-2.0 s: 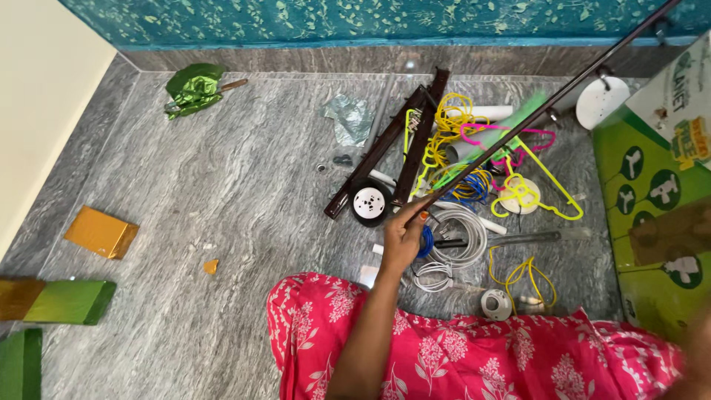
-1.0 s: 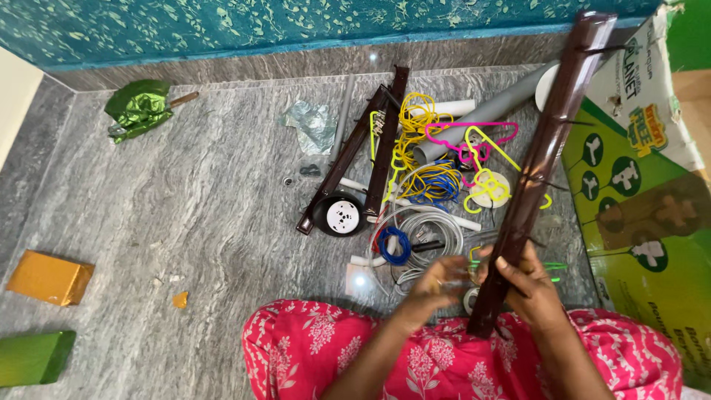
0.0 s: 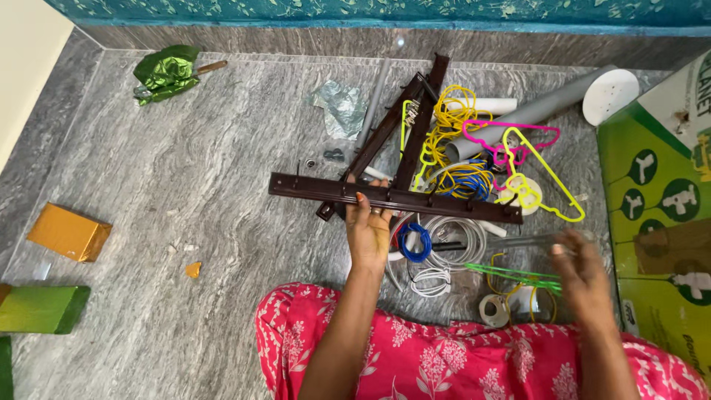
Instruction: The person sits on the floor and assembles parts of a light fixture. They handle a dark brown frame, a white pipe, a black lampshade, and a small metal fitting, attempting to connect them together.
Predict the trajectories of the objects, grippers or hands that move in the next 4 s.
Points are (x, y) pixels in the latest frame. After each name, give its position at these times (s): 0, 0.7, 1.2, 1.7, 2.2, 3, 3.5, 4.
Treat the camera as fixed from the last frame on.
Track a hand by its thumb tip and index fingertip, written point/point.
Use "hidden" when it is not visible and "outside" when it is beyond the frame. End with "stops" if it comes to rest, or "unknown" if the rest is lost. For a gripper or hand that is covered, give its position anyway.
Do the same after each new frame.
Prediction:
dark brown hook rail: (394, 198) (476, 219) (482, 226) (494, 240) (533, 228) (543, 243) (566, 234) (565, 180)
left hand: (362, 198)/(357, 178) (401, 215)/(405, 210) (411, 217)/(419, 212) (419, 221)/(445, 207) (391, 212)/(383, 189) (393, 206)/(404, 195) (385, 207)/(425, 209) (388, 222)/(426, 212)
right hand: (557, 250)/(566, 229) (575, 246)/(568, 231) (590, 244)/(587, 242) (590, 255)/(576, 235) (632, 272)/(628, 257) (651, 265)/(625, 252) (636, 254)/(653, 238) (479, 283)/(516, 258)

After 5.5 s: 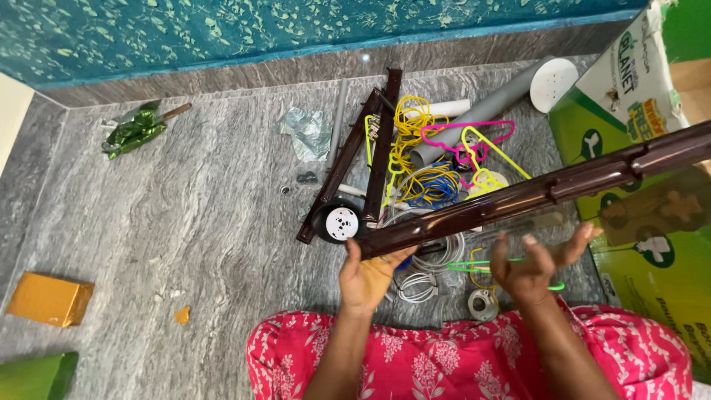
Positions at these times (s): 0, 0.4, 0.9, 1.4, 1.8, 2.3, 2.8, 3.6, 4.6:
dark brown hook rail: (544, 189) (555, 207) (532, 202) (457, 230) (405, 226) (384, 241) (385, 241) (371, 235) (360, 211)
left hand: (347, 240)/(392, 228) (356, 239)/(393, 226) (333, 234)/(367, 221) (301, 223)/(329, 204) (294, 228)/(295, 203) (315, 221)/(276, 205) (307, 218)/(286, 207) (338, 221)/(265, 218) (348, 223)/(351, 220)
right hand: (507, 238)/(522, 236) (553, 218)/(584, 192) (568, 211)/(627, 200) (585, 226)/(584, 214) (496, 248)/(508, 243) (481, 260)/(489, 262) (477, 261)/(486, 261) (462, 264)/(469, 265) (437, 290)/(435, 295)

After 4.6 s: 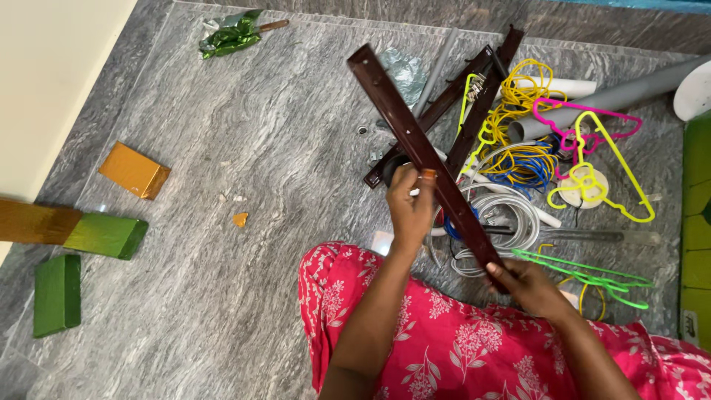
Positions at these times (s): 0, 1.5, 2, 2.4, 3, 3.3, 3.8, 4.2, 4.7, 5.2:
dark brown hook rail: (483, 106) (483, 106) (466, 113) (469, 103) (457, 109) (447, 115) (407, 89) (510, 78) (557, 235) (528, 232)
left hand: (428, 172)/(430, 171) (419, 180)/(422, 167) (434, 184)/(424, 167) (442, 168)/(431, 160) (442, 153)/(433, 153) (443, 160)/(438, 158) (346, 155)/(338, 156) (359, 177)/(351, 172) (408, 191)/(412, 171) (416, 189)/(401, 171)

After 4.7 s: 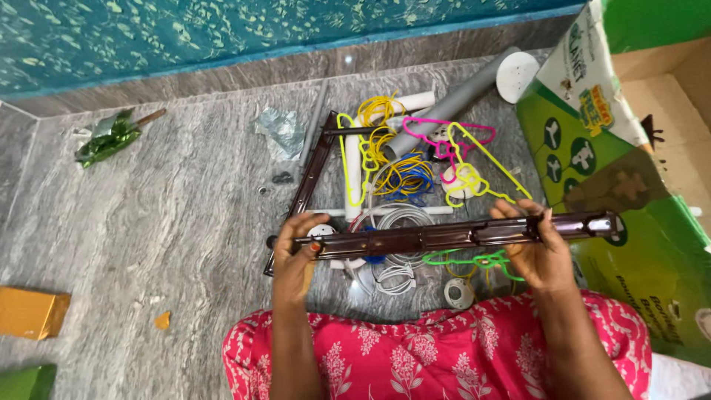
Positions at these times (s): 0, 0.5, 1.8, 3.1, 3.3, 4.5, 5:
dark brown hook rail: (455, 236) (434, 239) (411, 232) (399, 229) (400, 229) (403, 240) (396, 238)
left hand: (311, 244)/(311, 224) (329, 233)/(314, 220) (401, 242)/(360, 215) (396, 249)/(362, 206) (397, 249)/(362, 207) (394, 249)/(367, 211) (390, 246)/(387, 229)
right hand: (553, 213)/(519, 199) (487, 253)/(464, 230) (480, 262)/(461, 239) (478, 251)/(454, 240) (478, 250)/(455, 239) (463, 273)/(447, 245) (480, 259)/(441, 241)

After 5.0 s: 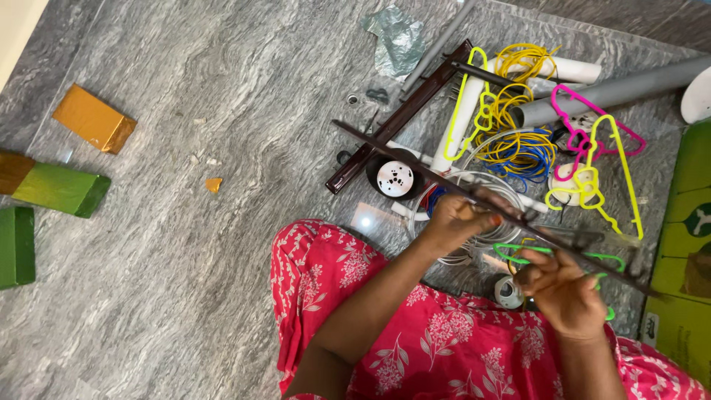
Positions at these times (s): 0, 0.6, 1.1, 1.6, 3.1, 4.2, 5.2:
dark brown hook rail: (494, 208) (473, 182) (461, 182) stops
left hand: (493, 215)/(496, 195) (456, 174)/(461, 180) (454, 177)/(458, 179) (455, 177)/(459, 176) stops
right hand: (594, 275)/(547, 234) (644, 264)/(599, 273) (641, 255)/(573, 223) (587, 264)/(575, 226) (560, 270)/(568, 260) (581, 270)/(590, 255) (571, 266)/(591, 256)

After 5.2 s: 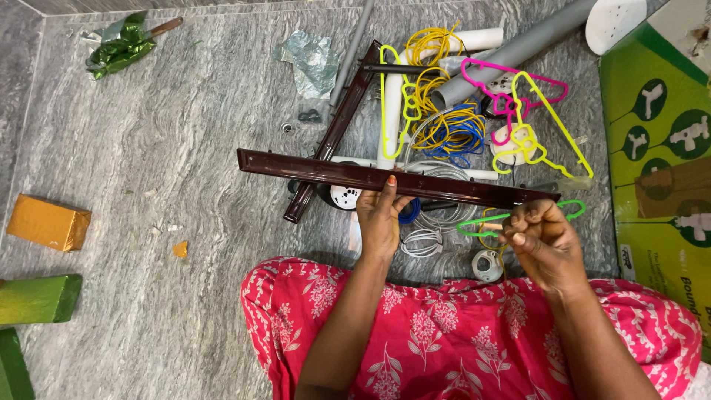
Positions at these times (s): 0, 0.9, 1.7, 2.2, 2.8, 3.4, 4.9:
dark brown hook rail: (398, 181) (399, 181) (396, 163) (698, 197) hidden hidden hidden
left hand: (390, 181)/(392, 173) (391, 180)/(392, 174) (411, 191)/(420, 184) (414, 182)/(418, 174) (415, 188)/(416, 176) (486, 277)/(503, 263) (498, 272)/(507, 268)
right hand: (518, 236)/(533, 220) (514, 238)/(533, 223) (491, 226)/(505, 198) (634, 220)/(655, 197) (685, 216)/(686, 208) (480, 280)/(472, 218) (505, 274)/(440, 221)

